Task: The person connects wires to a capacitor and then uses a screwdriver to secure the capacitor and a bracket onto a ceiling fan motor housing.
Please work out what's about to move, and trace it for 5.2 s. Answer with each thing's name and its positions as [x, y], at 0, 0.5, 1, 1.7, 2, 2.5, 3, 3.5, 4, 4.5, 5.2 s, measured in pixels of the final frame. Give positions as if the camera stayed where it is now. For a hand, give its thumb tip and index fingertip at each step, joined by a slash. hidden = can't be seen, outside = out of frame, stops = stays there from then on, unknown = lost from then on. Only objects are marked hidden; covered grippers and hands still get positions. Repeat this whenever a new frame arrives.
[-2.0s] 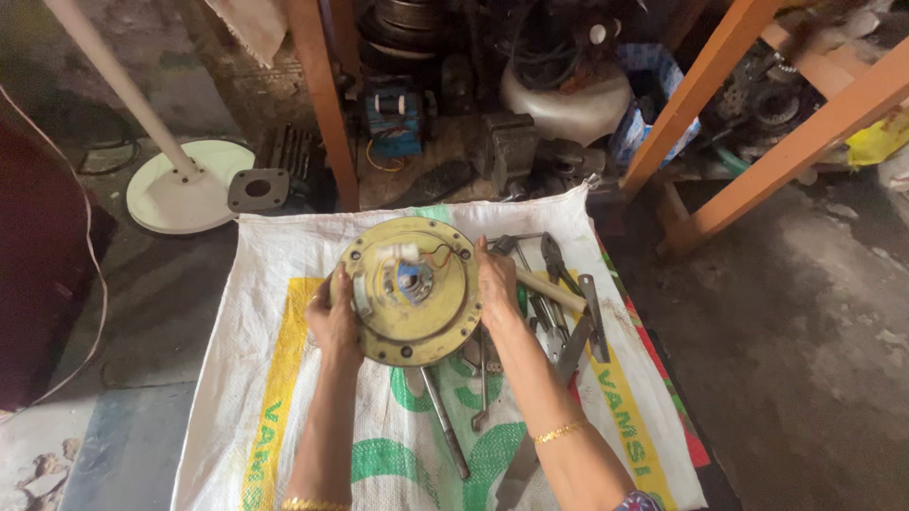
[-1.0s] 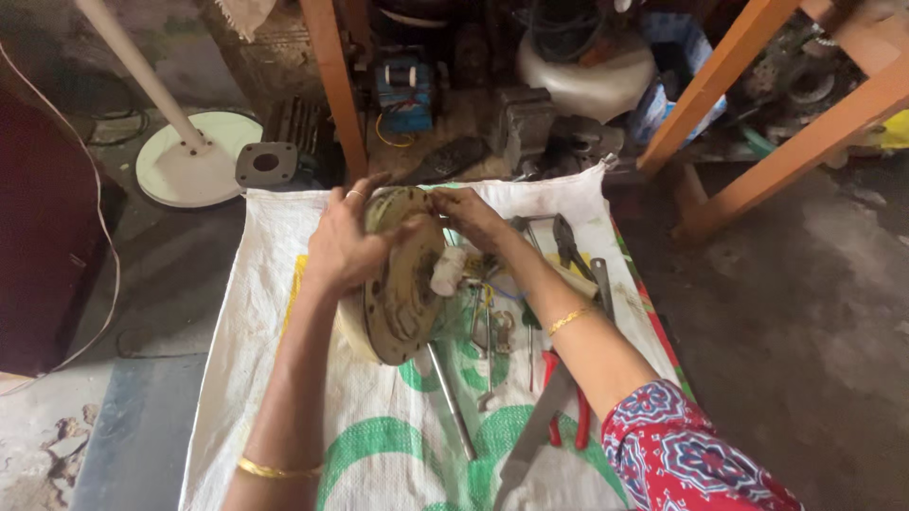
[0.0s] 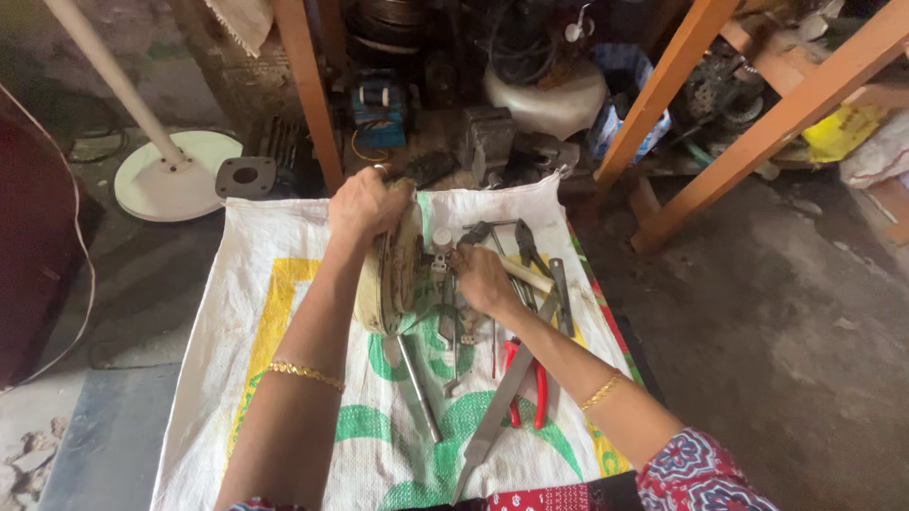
right hand: [457, 256]/[462, 264] [491, 217]/[506, 207] [465, 273]/[456, 249] [470, 242]/[479, 236] [463, 274]/[453, 251] [455, 267]/[456, 260] [504, 198]/[520, 208] [466, 274]/[459, 247] [460, 253]/[461, 261] [498, 245]/[508, 231] [462, 275]/[453, 255]

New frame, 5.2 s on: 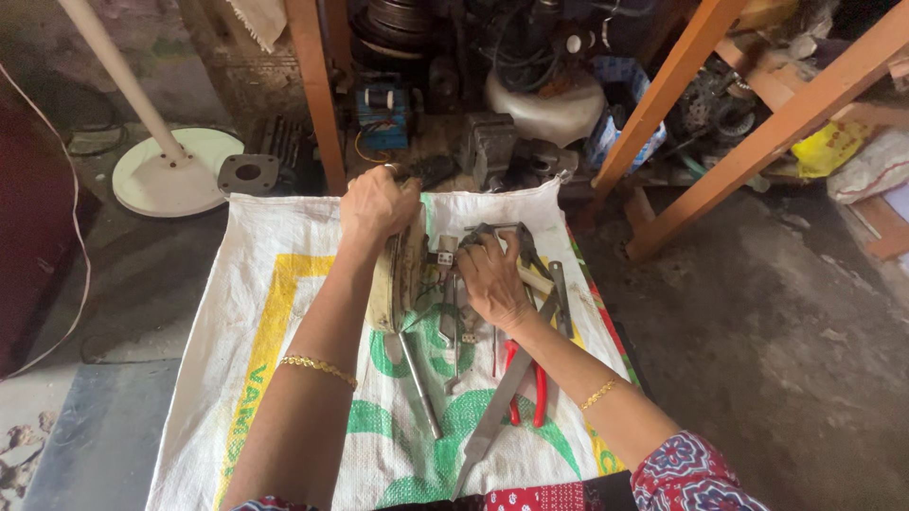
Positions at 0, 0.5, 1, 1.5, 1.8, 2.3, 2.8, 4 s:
left hand: [416, 180]/[389, 172] [419, 182]/[395, 170] [422, 185]/[409, 172] [410, 177]/[388, 165] [407, 187]/[383, 169] [408, 184]/[383, 174] [405, 182]/[375, 165] [401, 179]/[379, 166]
right hand: [467, 271]/[459, 251] [461, 267]/[461, 266] [464, 279]/[464, 265] [462, 260]/[458, 248] [466, 261]/[459, 248] [494, 268]/[508, 255] [461, 228]/[462, 250] [478, 311]/[504, 297]

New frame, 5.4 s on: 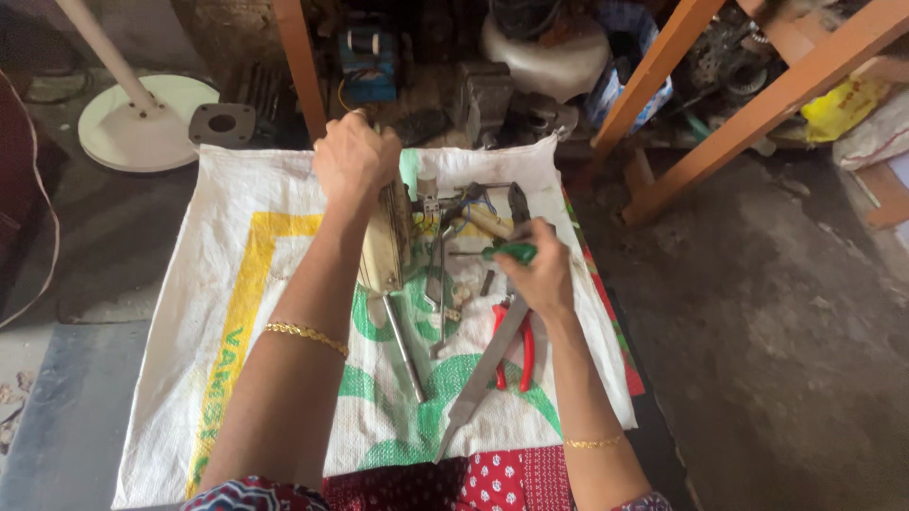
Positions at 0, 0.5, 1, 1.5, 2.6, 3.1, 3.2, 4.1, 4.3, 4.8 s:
green-handled screwdriver: [500, 253] [479, 264] [461, 264] [475, 293] stops
small dark piece of sandpaper: hidden hidden hidden [524, 157] [501, 248] [405, 218] [407, 210] [416, 192] [419, 136] [423, 137]
left hand: [383, 132]/[364, 123] [380, 140]/[362, 120] [383, 137]/[363, 119] [379, 140]/[356, 128] [376, 104]/[358, 136] [383, 112]/[374, 115] [388, 117]/[377, 123] [391, 108]/[382, 111] stops
right hand: [499, 257]/[517, 242] [484, 273]/[488, 255] [458, 289]/[464, 275] [522, 164]/[519, 152] [485, 245]/[496, 227] [410, 224]/[404, 202] [408, 220]/[404, 202] [410, 195]/[407, 184] [412, 139]/[417, 136] [414, 135]/[421, 131]

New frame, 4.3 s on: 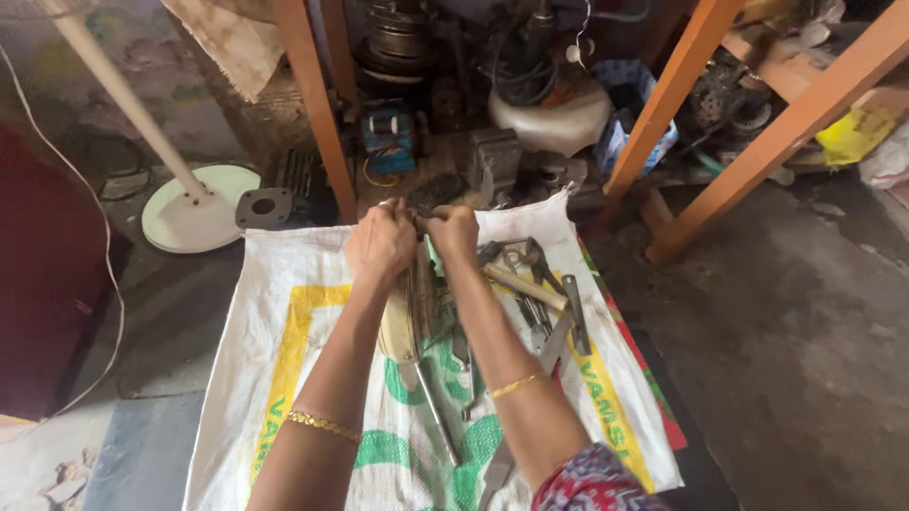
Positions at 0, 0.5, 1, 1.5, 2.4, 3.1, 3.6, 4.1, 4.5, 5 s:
small dark piece of sandpaper: [425, 217] [428, 218] [428, 249] [424, 249] [476, 279] [425, 260] [422, 267] [424, 297] [422, 234] [419, 213]
right hand: [418, 221]/[423, 217] [419, 217]/[425, 213] [423, 246]/[424, 247] [418, 248]/[422, 245] [461, 288]/[466, 279] [420, 265]/[419, 255] [419, 270]/[422, 265] [420, 288]/[417, 283] [419, 235]/[426, 224] [421, 213]/[419, 214]

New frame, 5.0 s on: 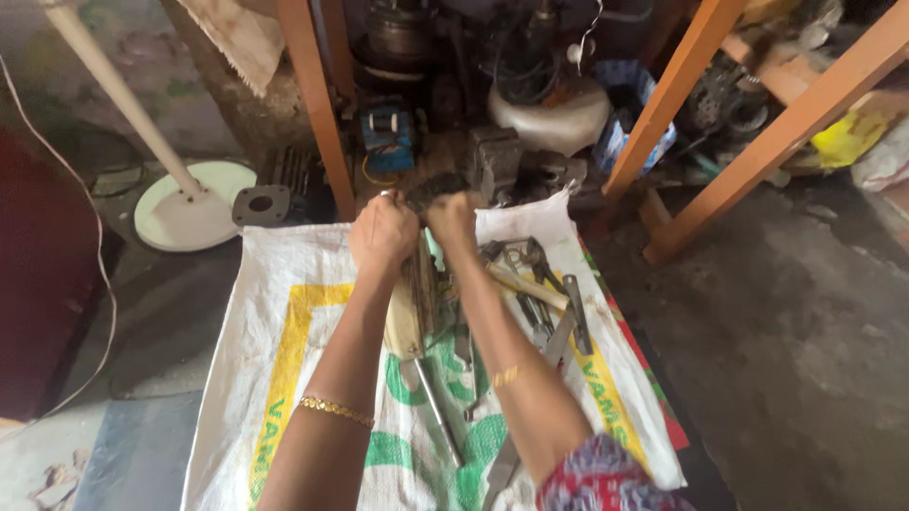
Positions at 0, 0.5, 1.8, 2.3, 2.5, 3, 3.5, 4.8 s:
round yellowish ceiling fan motor housing: [412, 285] [417, 287] [416, 283] [409, 281] [408, 280] [408, 288] [408, 281] [379, 299]
small dark piece of sandpaper: [429, 207] [434, 210] [458, 283] [446, 279] [439, 253] [443, 296] [434, 251] [388, 306]
left hand: [398, 192]/[396, 197] [405, 195]/[400, 204] [425, 260]/[381, 201] [416, 207]/[389, 195] [411, 199]/[388, 192] [405, 201]/[388, 196] [402, 202]/[389, 193] [330, 243]/[326, 233]
right hand: [431, 207]/[429, 207] [432, 213]/[435, 207] [449, 287]/[449, 281] [434, 277]/[437, 274] [427, 249]/[432, 247] [433, 281]/[433, 274] [425, 250]/[429, 251] [392, 307]/[389, 298]

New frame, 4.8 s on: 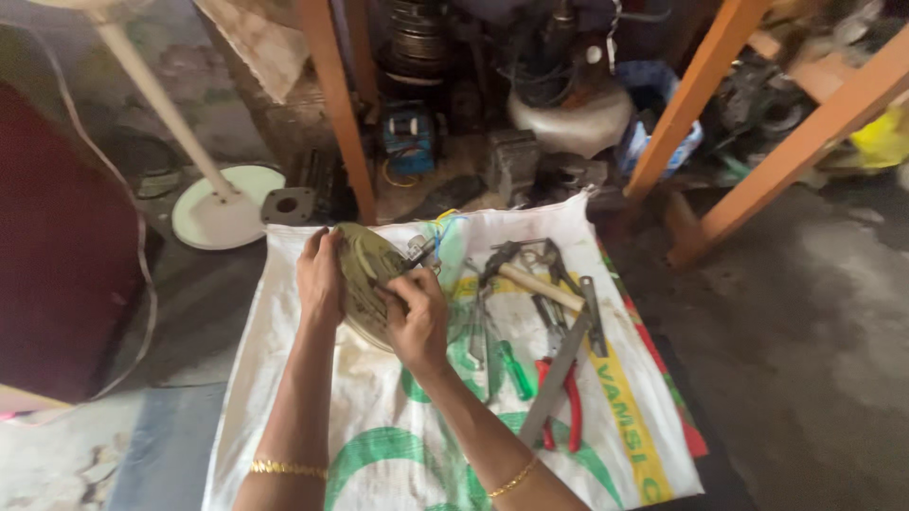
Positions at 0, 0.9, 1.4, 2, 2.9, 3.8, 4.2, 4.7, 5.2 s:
round yellowish ceiling fan motor housing: [384, 287] [391, 300] [416, 281] [399, 272] [405, 272] [405, 272] [404, 270] stops
small dark piece of sandpaper: [389, 294] [459, 254] [482, 203] hidden hidden hidden hidden hidden hidden
left hand: [335, 231]/[332, 220] [343, 307]/[342, 296] [360, 306]/[382, 335] [349, 289]/[331, 267] stops
right hand: [393, 295]/[390, 286] [448, 252]/[448, 258] [466, 203]/[472, 204] [450, 258]/[448, 248] [461, 263]/[458, 262] [463, 298]/[460, 297] [416, 318]/[408, 313] [402, 329]/[405, 317] [394, 318]/[395, 312]

